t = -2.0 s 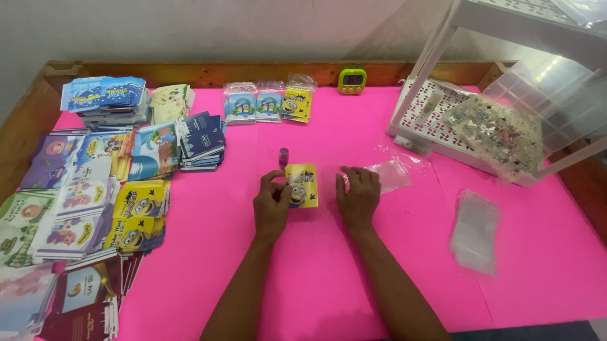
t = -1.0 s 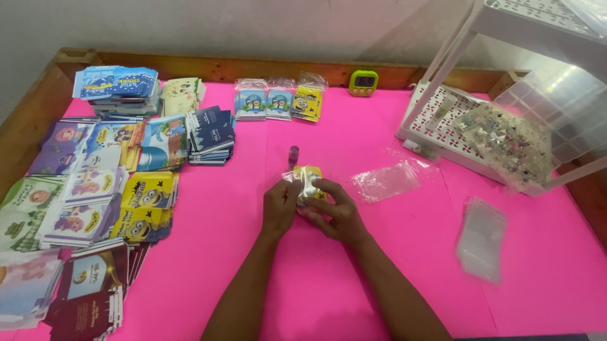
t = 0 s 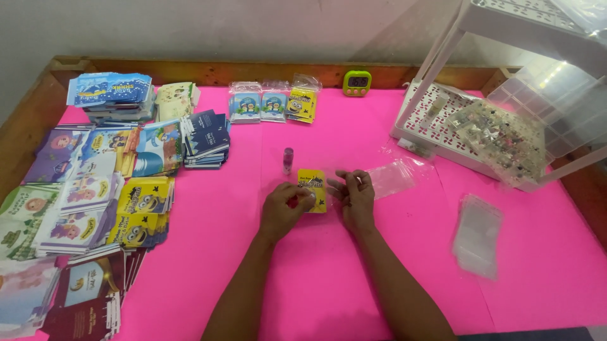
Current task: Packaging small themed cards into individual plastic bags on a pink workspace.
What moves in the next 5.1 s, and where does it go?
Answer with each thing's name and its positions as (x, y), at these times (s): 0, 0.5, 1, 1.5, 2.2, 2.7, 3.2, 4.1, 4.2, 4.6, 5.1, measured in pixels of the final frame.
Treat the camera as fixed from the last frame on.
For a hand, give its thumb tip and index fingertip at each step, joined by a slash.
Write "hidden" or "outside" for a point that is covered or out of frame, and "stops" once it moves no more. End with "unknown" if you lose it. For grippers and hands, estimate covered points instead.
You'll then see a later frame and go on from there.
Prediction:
folded yellow Minion card: (312, 190) (309, 204) (309, 199) (309, 204) (300, 186) (299, 180) (301, 183) (302, 190) (303, 190) (305, 192) (306, 200)
clear plastic bag: (327, 189) (329, 205) (331, 217) (330, 232) (328, 227) (324, 226) (323, 228) stops
left hand: (314, 198)/(309, 195) (309, 210)/(305, 207) (306, 214)/(302, 212) (303, 218)/(300, 216) (292, 202)/(282, 162) (297, 193)/(280, 165) (298, 195)/(281, 170) (291, 199)/(289, 168) (295, 200)/(290, 167) (284, 185)/(288, 173) (288, 186)/(288, 180)
right hand: (348, 174)/(352, 176) (369, 170)/(320, 188) (353, 175)/(309, 211) (313, 218)/(305, 221) (317, 212)/(320, 206) (309, 215)/(313, 206) (307, 215)/(312, 206) (312, 199)/(311, 199) (311, 198)/(310, 197) (312, 196)/(311, 198) (306, 213)/(307, 201)

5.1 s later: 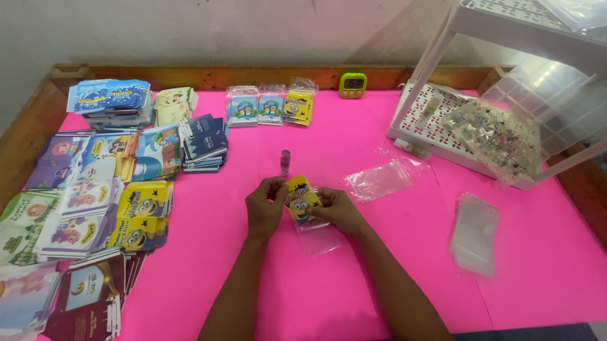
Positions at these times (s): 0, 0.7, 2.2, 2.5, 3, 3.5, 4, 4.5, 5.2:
folded yellow Minion card: (303, 200) (303, 200) (314, 214) (316, 217) (319, 222) (319, 222) (306, 206) (311, 180) (298, 104)
clear plastic bag: (316, 228) (317, 232) (314, 214) (315, 215) (317, 218) (317, 219) (304, 204) (310, 175) (299, 99)
left hand: (285, 187)/(284, 181) (286, 187)/(286, 182) (304, 200)/(300, 192) (306, 201)/(304, 195) (308, 203)/(307, 197) (312, 206)/(310, 198) (293, 191)/(295, 185) (291, 187)/(275, 167) (299, 191)/(301, 189)
right hand: (302, 213)/(303, 201) (307, 215)/(302, 194) (309, 218)/(305, 186) (315, 216)/(311, 189) (313, 215)/(309, 187) (312, 215)/(309, 186) (317, 196)/(322, 184) (331, 187)/(328, 185) (298, 125)/(305, 110)

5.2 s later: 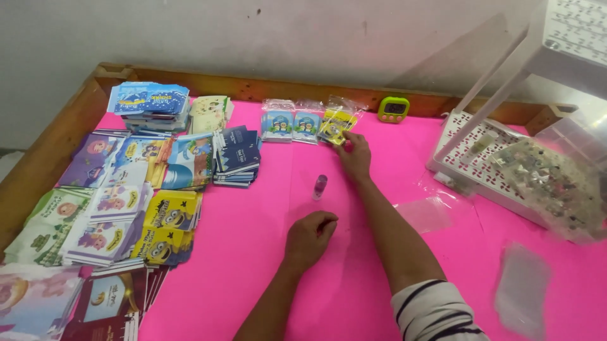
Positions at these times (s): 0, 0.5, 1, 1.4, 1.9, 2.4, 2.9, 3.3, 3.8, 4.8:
unfolded yellow Minion card with white back: (168, 227) (168, 227) (168, 227) (168, 227) (168, 227) (168, 227) (162, 226) (164, 227) (310, 235) (334, 252)
left hand: (334, 223)/(337, 220) (332, 224)/(335, 221) (332, 224)/(335, 221) (330, 225)/(334, 222) (292, 208)/(292, 200) (205, 228)/(181, 210) (189, 221)/(189, 215) (182, 212)/(185, 211) (294, 214)/(286, 199) (321, 225)/(316, 223)
right hand: (334, 147)/(342, 132) (330, 148)/(337, 135) (335, 148)/(339, 133) (341, 159)/(347, 145) (349, 210)/(348, 198) (352, 230)/(349, 219) (354, 227)/(351, 219) (355, 229)/(352, 221) (363, 226)/(353, 217) (355, 227)/(353, 215)

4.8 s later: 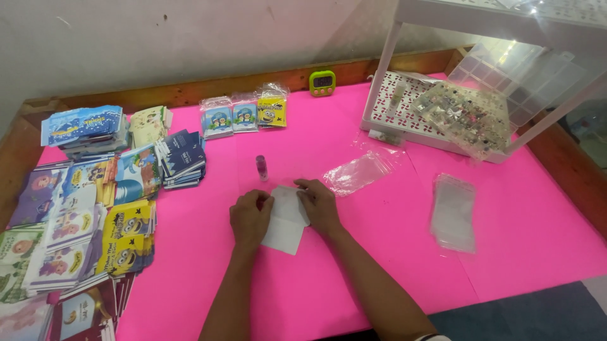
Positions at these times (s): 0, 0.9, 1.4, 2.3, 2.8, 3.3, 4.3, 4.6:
purple glue stick: (262, 168) (262, 168) (262, 168) (262, 168) (262, 168) (262, 168) (269, 179) (275, 182)
left hand: (270, 198)/(267, 198) (267, 190)/(266, 197) (267, 201)/(270, 187) (266, 199)/(271, 191) (272, 201)/(277, 191) (269, 199)/(266, 192) (274, 183)/(264, 165) (282, 190)/(274, 176)
right hand: (300, 192)/(295, 182) (297, 194)/(297, 187) (302, 195)/(298, 191) (304, 195)/(304, 192) (304, 195)/(303, 191) (304, 196)/(302, 187) (303, 194)/(300, 191) (300, 209)/(301, 180)

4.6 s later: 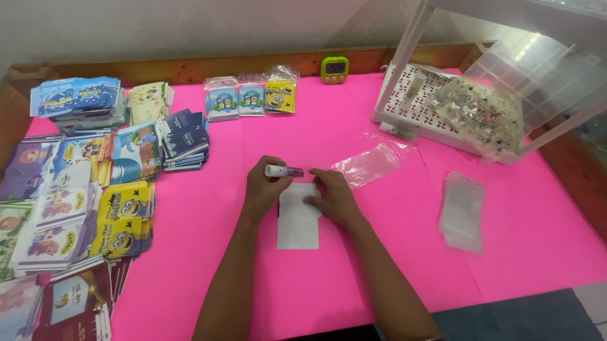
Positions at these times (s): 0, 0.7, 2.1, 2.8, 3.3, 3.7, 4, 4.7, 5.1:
purple glue stick: (284, 171) (307, 172) (297, 172) (281, 173) (274, 180) (275, 190) (276, 198) (248, 182) (240, 165)
left hand: (290, 180)/(283, 165) (311, 180)/(306, 156) (298, 179)/(302, 160) (282, 181)/(286, 160) (276, 187)/(281, 167) (275, 198)/(281, 179) (276, 204)/(282, 186) (251, 187)/(236, 189) (248, 165)/(228, 155)

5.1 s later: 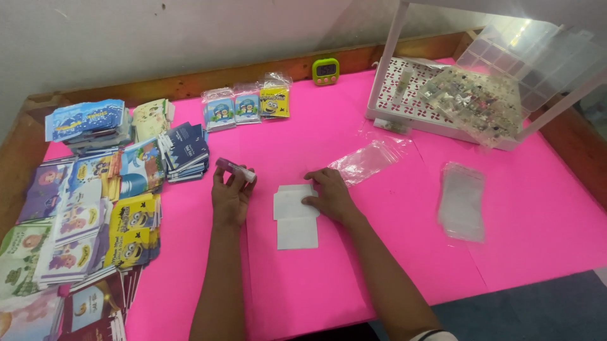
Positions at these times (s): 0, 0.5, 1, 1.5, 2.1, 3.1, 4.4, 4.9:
purple glue stick: (236, 170) (257, 158) stops
left hand: (244, 171)/(226, 162) (266, 165)/(254, 158) (261, 172)/(249, 157) (276, 191)/(275, 184) (277, 192)/(278, 188) (276, 194)/(285, 191) (278, 197)/(295, 194) (281, 204)/(291, 195)
right hand: (306, 200)/(306, 177) (306, 200)/(304, 183) (305, 201)/(305, 183) (307, 203)/(305, 183) (307, 201)/(305, 185) (305, 202)/(301, 187) (306, 201)/(305, 191) (307, 201)/(304, 193)

